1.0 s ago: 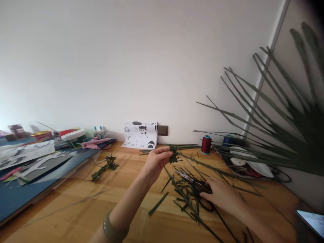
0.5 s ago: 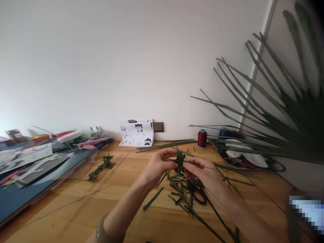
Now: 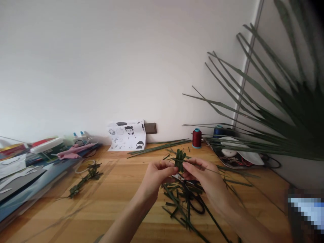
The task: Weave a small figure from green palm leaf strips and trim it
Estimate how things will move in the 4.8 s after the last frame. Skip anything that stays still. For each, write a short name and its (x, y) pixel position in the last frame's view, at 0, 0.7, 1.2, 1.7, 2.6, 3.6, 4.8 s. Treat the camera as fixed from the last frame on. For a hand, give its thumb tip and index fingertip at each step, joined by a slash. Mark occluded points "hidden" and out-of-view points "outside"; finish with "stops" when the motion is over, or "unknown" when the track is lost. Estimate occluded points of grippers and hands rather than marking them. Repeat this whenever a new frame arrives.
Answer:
small woven palm leaf figure: (180, 161) (180, 161) (180, 161) (179, 160) (178, 161) (180, 157) (171, 160)
left hand: (180, 167)/(178, 169) (175, 167)/(176, 168) (175, 167)/(177, 170) (177, 170)/(176, 169) (176, 169)/(175, 172) (175, 176)/(179, 167) (172, 166)/(164, 155)
right hand: (183, 162)/(181, 162) (181, 169)/(182, 175) (181, 170)/(182, 173) (181, 169)/(182, 172) (180, 173)/(179, 175) (194, 165)/(190, 162) (187, 172)/(182, 168)

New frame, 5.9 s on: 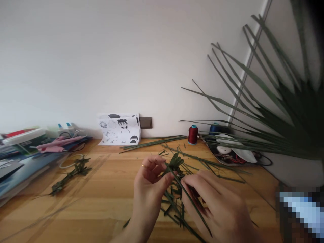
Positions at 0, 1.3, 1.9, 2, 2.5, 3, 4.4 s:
left hand: (173, 173)/(164, 163) (175, 172)/(163, 165) (175, 172)/(164, 165) (175, 172)/(164, 165) (176, 174)/(165, 167) (176, 175)/(165, 168) (177, 177)/(168, 171)
right hand: (187, 186)/(185, 193) (186, 187)/(183, 192) (189, 183)/(187, 191) (188, 183)/(183, 185) (188, 181)/(185, 181) (190, 187)/(187, 178) (194, 184)/(182, 179)

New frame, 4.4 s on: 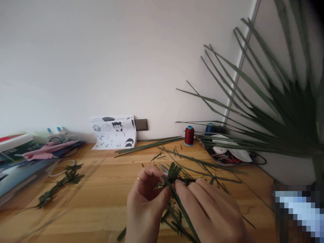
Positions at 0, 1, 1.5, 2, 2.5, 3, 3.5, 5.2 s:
small woven palm leaf figure: (172, 175) (170, 174) (172, 178) (168, 165) (170, 173) (161, 177) (151, 159) (140, 154)
black-handled scissors: hidden (180, 188) (180, 188) (180, 188) (180, 188) (180, 188) (180, 188) (202, 184)
left hand: (172, 183)/(162, 177) (171, 182)/(162, 176) (169, 186)/(163, 183) (167, 173)/(158, 160) (169, 175)/(147, 145) (165, 173)/(162, 170) (150, 158)/(150, 150) (137, 151)/(136, 150)
right hand: (189, 190)/(177, 185) (182, 185)/(178, 179) (190, 188)/(181, 189) (282, 147)/(235, 139) (182, 176)/(185, 192) (198, 154)/(192, 158) (201, 195)/(191, 188) (217, 192)/(217, 187)

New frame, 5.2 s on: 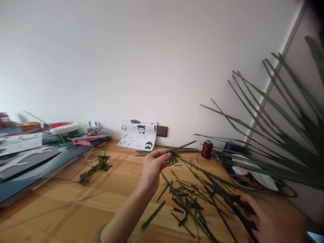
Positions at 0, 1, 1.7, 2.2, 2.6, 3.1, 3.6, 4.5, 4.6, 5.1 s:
small woven palm leaf figure: (173, 156) (195, 180) (197, 183) (197, 182) (190, 169) (191, 163) (198, 162) (186, 164) (190, 167) (197, 164)
black-handled scissors: (226, 196) (214, 187) (214, 186) (215, 187) (225, 181) (207, 181) stops
left hand: (172, 153)/(169, 152) (194, 174)/(193, 172) (197, 176)/(195, 174) (196, 176)/(195, 174) (188, 167)/(187, 160) (188, 167)/(186, 164) (179, 154)/(189, 170) (188, 166)/(186, 165) (190, 168)/(188, 166) (183, 159)/(190, 164)
right hand: (238, 210)/(239, 205) (232, 208)/(230, 194) (240, 208)/(232, 194) (240, 207)/(233, 198) (226, 187)/(230, 188) (208, 169)/(200, 162) (211, 171)/(202, 167) (212, 169)/(210, 166) (216, 167)/(213, 166) (219, 175)/(215, 175)

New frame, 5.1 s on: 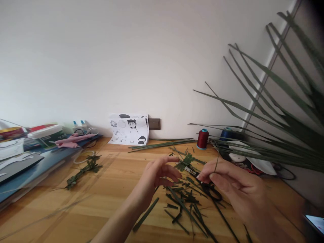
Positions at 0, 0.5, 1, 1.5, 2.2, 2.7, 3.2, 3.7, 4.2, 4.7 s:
small woven palm leaf figure: (185, 163) (177, 167) (167, 179) (181, 168) (182, 168) (187, 172) (188, 173) (187, 172) (187, 172) (188, 174)
left hand: (171, 156)/(181, 160) (164, 149)/(168, 160) (173, 161)/(176, 171) (180, 175)/(177, 159) (185, 178)/(178, 166) (190, 182)/(181, 170) (191, 183)/(182, 172) (191, 181)/(180, 172) (192, 183)/(181, 175) (193, 186)/(182, 177)
right hand: (211, 175)/(206, 177) (201, 212)/(188, 207) (191, 213)/(181, 214) (202, 182)/(197, 182) (215, 189)/(201, 189) (207, 190)/(201, 186) (205, 193)/(204, 193) (202, 190)/(200, 189) (204, 188)/(204, 190) (204, 188)/(204, 192)

